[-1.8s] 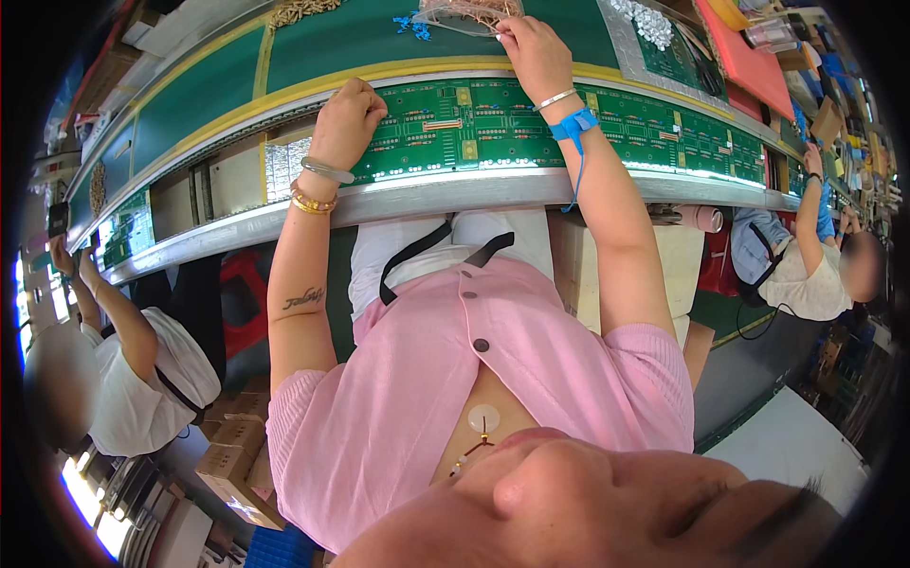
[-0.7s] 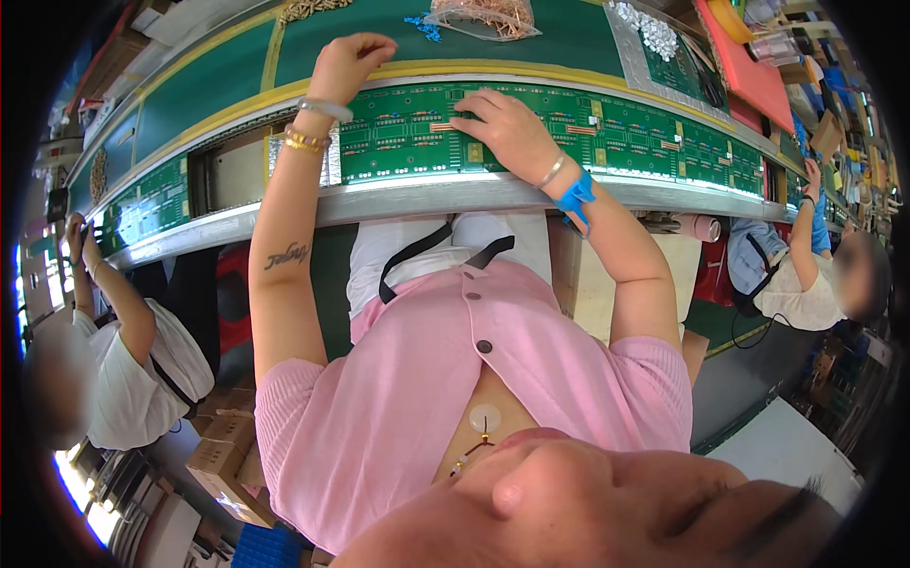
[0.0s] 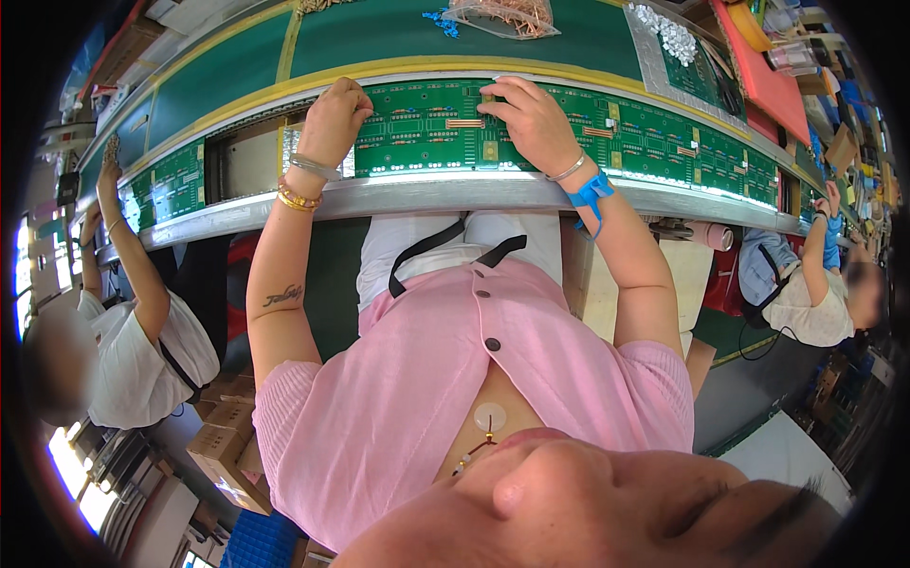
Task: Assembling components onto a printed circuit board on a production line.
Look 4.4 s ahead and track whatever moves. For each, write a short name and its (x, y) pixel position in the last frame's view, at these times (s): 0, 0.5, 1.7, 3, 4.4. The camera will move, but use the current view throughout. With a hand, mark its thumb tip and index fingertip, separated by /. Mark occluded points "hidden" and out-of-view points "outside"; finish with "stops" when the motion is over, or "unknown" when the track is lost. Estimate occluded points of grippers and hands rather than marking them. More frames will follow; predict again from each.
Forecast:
left hand: (368, 111)/(367, 107) (367, 113)/(366, 111) (375, 20)/(378, 13) (491, 114)/(484, 107) (367, 105)/(347, 121)
right hand: (513, 118)/(488, 109) (513, 121)/(488, 112) (656, 34)/(658, 35) (559, 66)/(563, 59) (473, 131)/(463, 122)

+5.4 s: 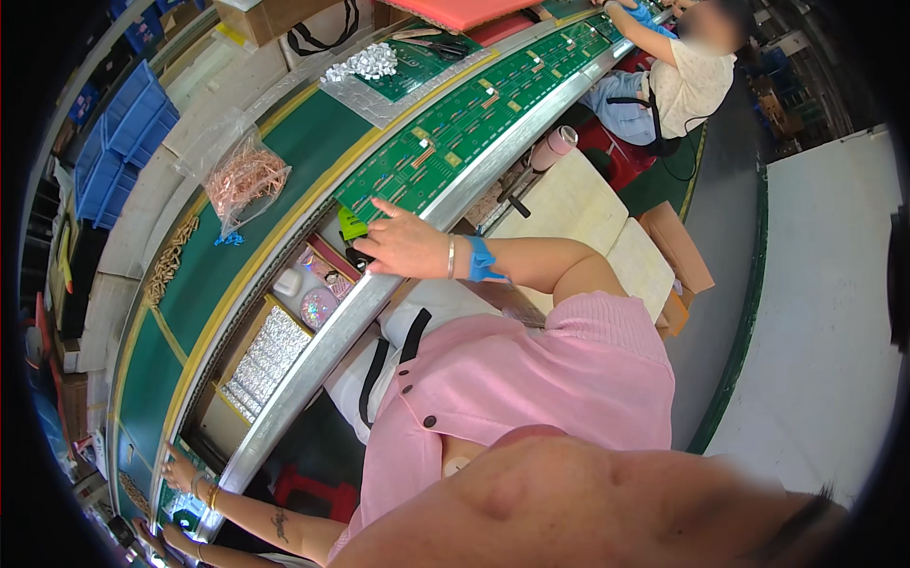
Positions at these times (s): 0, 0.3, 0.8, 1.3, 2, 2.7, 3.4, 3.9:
green circuit board: (381, 180) (389, 177) (407, 174) stops
green circuit board: (185, 490) (194, 478) (227, 395) (304, 292) stops
green circuit board: hidden hidden (196, 450) (233, 386) (235, 378) stops
thin copper strip: hidden hidden hidden (283, 171) (327, 261) stops
left hand: (171, 438)/(161, 458) (179, 474)/(187, 493) (226, 427)/(211, 441) (261, 300)/(245, 295) (228, 253)/(225, 248) (236, 265)/(232, 258) (303, 261)/(301, 260) (304, 259)/(300, 259)
right hand: (373, 273)/(365, 250) (381, 257)/(381, 240) (295, 181)/(299, 177) (292, 171)/(294, 166) (344, 255)/(334, 256) (362, 244)/(334, 252) (280, 178)/(281, 175) (286, 198)/(281, 196)

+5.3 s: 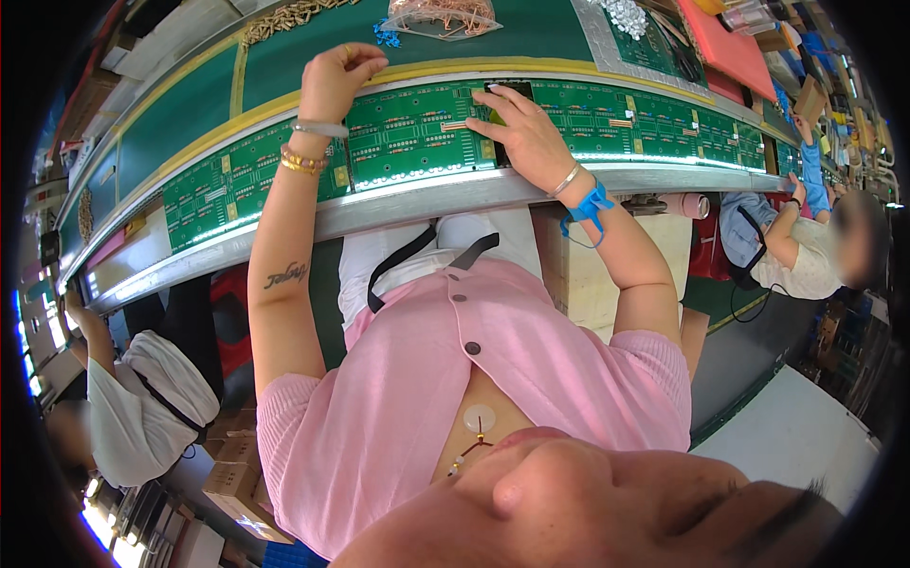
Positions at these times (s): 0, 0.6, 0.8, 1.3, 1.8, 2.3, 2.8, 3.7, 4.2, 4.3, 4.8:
thin copper strip: hidden hidden (430, 20) (433, 62) (448, 87) (447, 114) (454, 126) (461, 126) stops
left hand: (381, 62)/(380, 56) (400, 115)/(396, 113) (403, 114)/(398, 113) (398, 90)/(391, 86) (389, 43)/(382, 40) (387, 39)/(382, 36) (385, 43)/(380, 38) (369, 101)/(363, 97) (360, 124)/(356, 122) (366, 123)/(362, 121) (367, 122)/(364, 118)
right hand: (508, 129)/(477, 118) (451, 31)/(455, 31) (449, 23)/(452, 19) (455, 68)/(450, 61) (466, 88)/(462, 83) (468, 121)/(464, 111) (457, 126)/(459, 119) (556, 60)/(541, 39) outside outside (510, 49)/(509, 45)

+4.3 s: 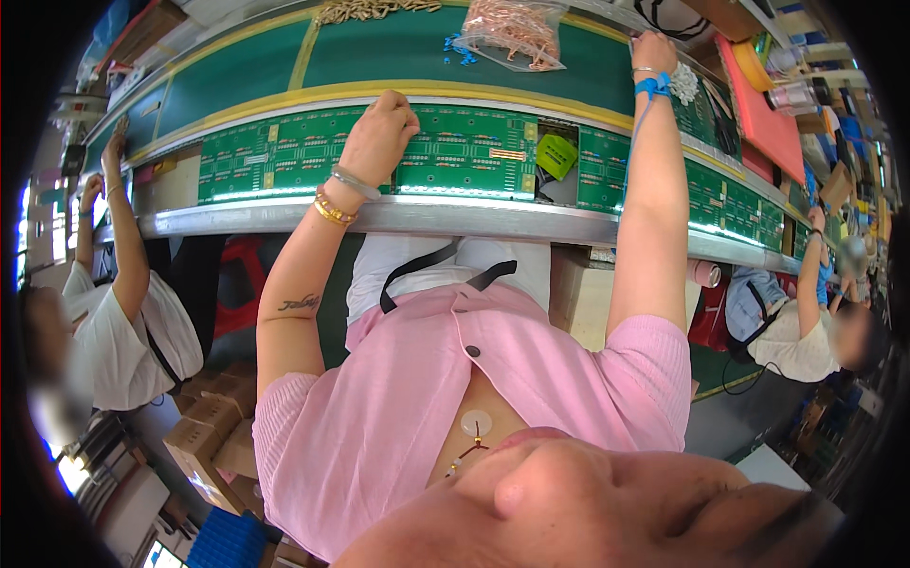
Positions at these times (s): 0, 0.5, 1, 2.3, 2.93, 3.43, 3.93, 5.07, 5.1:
small white component: hidden (563, 90) (551, 111) (564, 105) (564, 105) (566, 106) (564, 105) (527, 141) (527, 141)
left hand: (415, 129)/(412, 125) (416, 127)/(414, 124) (385, 12)/(374, 10) (520, 148)/(520, 138) (522, 167)/(531, 162) (518, 147)/(521, 137) (518, 144)/(516, 135) (337, 177)/(307, 145) (338, 177)/(308, 145)
right hand: (631, 36)/(644, 40) (565, 88)/(564, 84) (552, 110)/(552, 107) (560, 105)/(558, 99) (560, 106)/(558, 98) (561, 106)/(558, 98) (559, 106)/(556, 98) (530, 142)/(531, 136) (530, 143)/(531, 137)

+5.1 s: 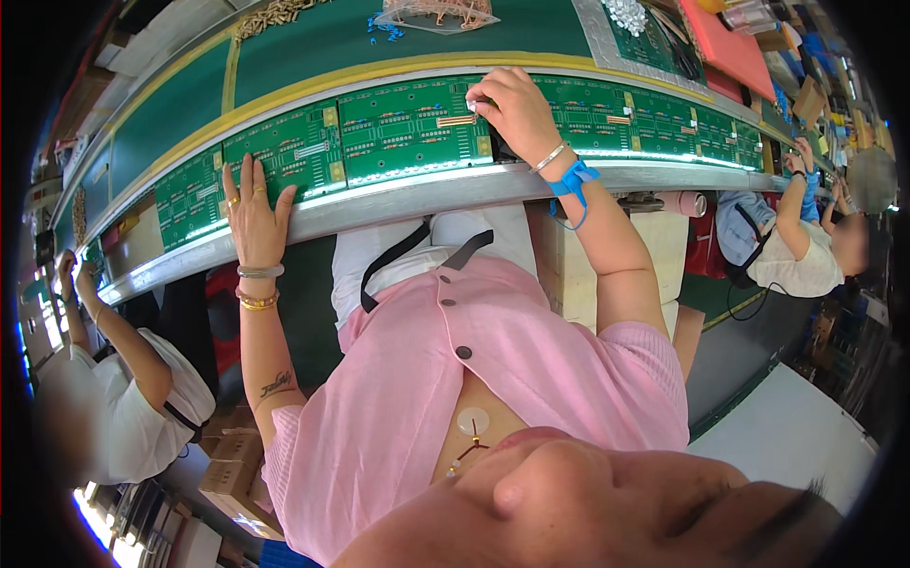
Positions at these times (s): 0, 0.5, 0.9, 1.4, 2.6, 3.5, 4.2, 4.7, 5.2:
green circuit board: (414, 129) (414, 129) (414, 129) (457, 120) (477, 113) stops
green circuit board: (283, 159) (285, 160) (301, 153) (324, 146) (330, 147) (330, 147) (330, 147) (330, 147) (338, 148)
thin copper strip: hidden hidden hidden hidden (411, 54) (382, 134) (369, 139) stops
small white component: (472, 105) (474, 104) (475, 109) hidden hidden (523, 105) stops
right hand: (478, 106)/(477, 99) (481, 106)/(479, 99) (482, 109)/(479, 103) (453, 28)/(472, 26) (423, 63)/(432, 60) (412, 136)/(409, 129) (419, 147)/(379, 143) (420, 152)/(378, 142) (430, 143)/(391, 129)

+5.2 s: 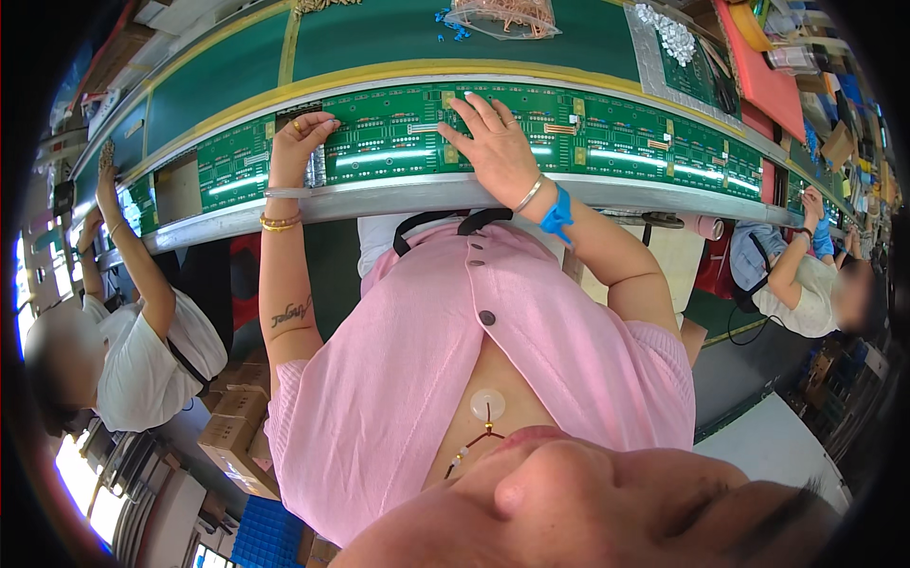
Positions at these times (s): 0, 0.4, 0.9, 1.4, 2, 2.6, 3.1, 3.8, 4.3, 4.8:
green circuit board: (395, 133) (430, 130) stops
thin copper strip: (425, 128) (462, 127) (462, 127) (462, 127) hidden hidden hidden hidden hidden hidden
thin copper strip: hidden (487, 15) (495, 25) (467, 84) (461, 128) (473, 126) stops
thin copper strip: hidden hidden hidden hidden hidden hidden hidden (487, 35) (484, 35) (475, 106)
left hand: (331, 125)/(333, 118) (376, 122)/(377, 116) (442, 111)/(441, 109) (437, 89)/(432, 82) (433, 49)/(430, 45) (390, 101)/(389, 95) (396, 108)/(392, 105) (418, 111)/(416, 108) (419, 112)/(417, 109) (454, 35)/(445, 29)
right hand: (481, 141)/(447, 122) (512, 27)/(519, 29) (510, 36)/(513, 34) (497, 85)/(495, 79) (489, 133)/(481, 127) (519, 85)/(509, 76) (510, 20)/(524, 18) (507, 46)/(509, 39) (502, 49)/(504, 41) (494, 112)/(489, 105)

